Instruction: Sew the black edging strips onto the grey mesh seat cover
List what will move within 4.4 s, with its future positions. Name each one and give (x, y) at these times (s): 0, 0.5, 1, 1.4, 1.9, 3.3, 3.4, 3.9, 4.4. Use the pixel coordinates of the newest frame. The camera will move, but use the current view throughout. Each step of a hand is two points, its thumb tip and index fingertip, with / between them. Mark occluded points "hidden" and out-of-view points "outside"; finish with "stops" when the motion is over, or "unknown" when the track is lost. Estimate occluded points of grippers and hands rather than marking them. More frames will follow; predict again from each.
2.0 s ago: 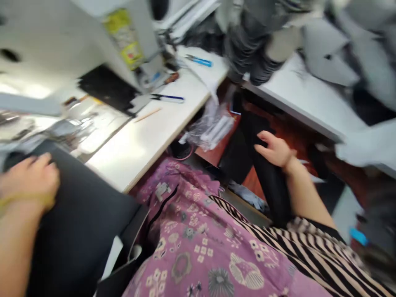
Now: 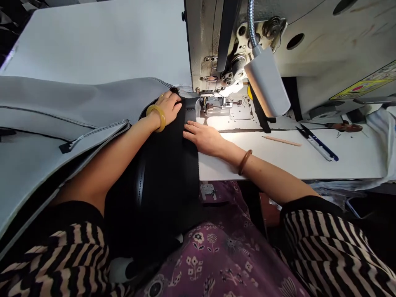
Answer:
black leather panel: (168, 169) (165, 177) (164, 178) (162, 177) (160, 174) (182, 179) (182, 179) (184, 178) (184, 176)
grey mesh seat cover: (59, 136) (53, 133) (57, 127) (58, 128) (68, 128) (95, 143) (95, 143) (95, 143) (94, 147)
left hand: (179, 105)/(180, 103) (189, 109)/(188, 110) (189, 108)/(182, 114) (187, 108)/(186, 109) (191, 110)/(187, 110) (199, 107)/(196, 110) (199, 107)/(196, 110) (199, 106)/(195, 108) (193, 132)/(199, 123)
right hand: (195, 140)/(183, 136) (187, 141)/(185, 145) (190, 145)/(184, 144) (189, 145)/(184, 146) (187, 146)/(185, 147) (205, 147)/(201, 148) (205, 147)/(201, 147) (207, 144)/(203, 148) (205, 146)/(201, 152)

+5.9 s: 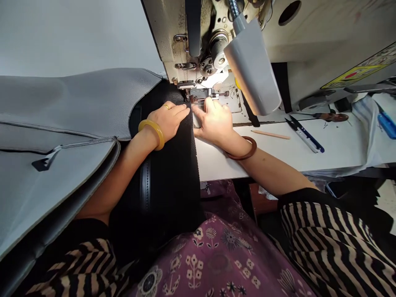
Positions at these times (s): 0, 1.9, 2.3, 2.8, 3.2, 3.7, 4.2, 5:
grey mesh seat cover: (59, 148) (25, 171) (28, 168) (28, 168) (37, 165) (46, 155) (52, 156) (67, 148)
black edging strip: hidden (222, 110) (182, 126) (181, 127) (180, 106) (185, 101) (184, 100) (173, 98)
left hand: (179, 118)/(188, 111) (195, 132)/(199, 121) (187, 119)/(178, 123) (184, 115)/(177, 115) (176, 106)/(181, 109) (181, 108)/(182, 114) (184, 104)/(183, 111) (180, 165)/(190, 146)
right hand: (187, 125)/(194, 114) (232, 119)/(230, 125) (186, 135)/(191, 142) (186, 136)/(195, 142) (187, 150)/(187, 141) (189, 153)/(187, 142) (190, 152)/(187, 141) (204, 189)/(193, 182)

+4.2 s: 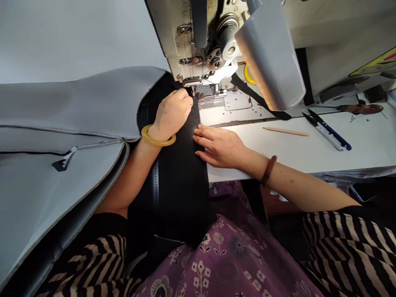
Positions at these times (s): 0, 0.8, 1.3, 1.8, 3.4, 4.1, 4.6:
black leather panel: (179, 172) (181, 161) (182, 151) (177, 140) (172, 100) (173, 95) (171, 83)
grey mesh seat cover: (65, 157) (79, 149) (76, 152) (71, 135) (60, 102) (74, 112) (75, 97)
black edging strip: (191, 97) (179, 95) (179, 95) hidden hidden hidden hidden
left hand: (190, 101)/(190, 109) (187, 165)/(197, 145) (192, 163)/(199, 146) (191, 149)/(195, 135) unknown
right hand: (197, 151)/(194, 140) (212, 189)/(200, 182) (210, 186)/(206, 183) (211, 170)/(203, 168) (205, 158)/(205, 160) (206, 156)/(208, 157) (205, 136)/(206, 140)

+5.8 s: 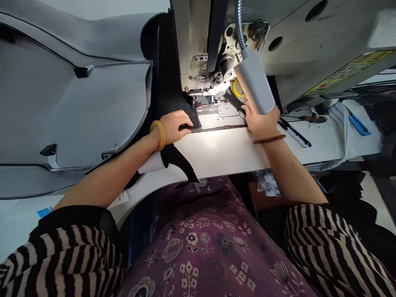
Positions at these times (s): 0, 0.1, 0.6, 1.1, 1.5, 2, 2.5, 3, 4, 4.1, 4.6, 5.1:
black leather panel: (168, 78) (168, 76) (166, 72) (167, 72) (166, 67) (165, 69) (166, 70) (167, 69) (167, 77) stops
grey mesh seat cover: (74, 103) (73, 102) (64, 105) (65, 109) (65, 107) (64, 109) (68, 108) (69, 107) (84, 98) stops
black edging strip: (235, 101) (218, 109) (186, 112) (193, 128) (199, 113) (184, 118) (183, 118) (184, 122) (192, 117) stops
black edging strip: (238, 102) (223, 109) (195, 114) (241, 111) (250, 118) stops
left hand: (190, 130)/(193, 127) (196, 136)/(197, 128) (190, 116)/(182, 122) (188, 111)/(177, 119) (186, 109)/(184, 118) (184, 112)/(177, 116) (182, 113)/(177, 107) (184, 113)/(177, 114) (190, 112)/(190, 118) (190, 113)/(189, 120) (189, 117)/(190, 119) (184, 118)/(189, 120)
right hand: (246, 105)/(246, 108) (232, 118)/(236, 120) (192, 131)/(195, 139) (241, 113)/(239, 114) (186, 129)/(185, 132) (184, 134)/(191, 140) (185, 130)/(194, 136) (190, 133)/(193, 135) (193, 137)/(188, 126) (192, 137)/(187, 126) (198, 129)/(191, 130) (195, 128)/(193, 131)

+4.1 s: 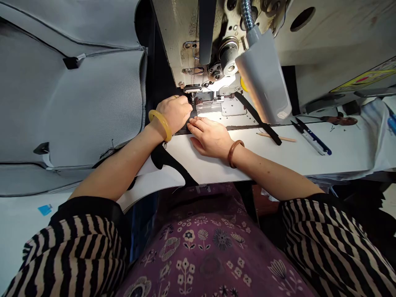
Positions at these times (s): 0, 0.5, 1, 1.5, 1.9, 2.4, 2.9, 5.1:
black leather panel: (161, 70) (163, 71) (163, 70) (161, 65) (163, 62) (162, 58) (163, 67) (162, 42)
grey mesh seat cover: (68, 99) (69, 101) (71, 99) (70, 97) (65, 92) (67, 84) (73, 86) (57, 76)
left hand: (189, 110)/(189, 117) (187, 115)/(190, 116) (182, 116)/(189, 118) (183, 116)/(188, 120) (183, 113)/(188, 116) (184, 113)/(184, 118) (188, 115)/(184, 122) (180, 118)/(182, 126)
right hand: (191, 138)/(186, 125) (197, 129)/(190, 129) (194, 128)/(193, 130) (196, 129)/(194, 131) (196, 127)/(194, 128) (195, 128)/(190, 122) (196, 133)/(189, 125) (196, 126)/(193, 119)

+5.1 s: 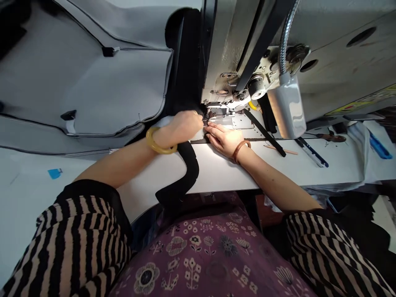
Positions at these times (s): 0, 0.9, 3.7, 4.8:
black leather panel: (187, 66) (147, 91) (165, 90) (146, 85)
grey mesh seat cover: (93, 87) (58, 167) outside (39, 159)
left hand: (195, 129)/(195, 136) (76, 185)/(54, 194) (90, 150)/(96, 153) (170, 124)/(177, 123)
right hand: (208, 137)/(204, 130) (190, 175)/(179, 170) (172, 149)/(162, 140) (159, 143)/(156, 140)

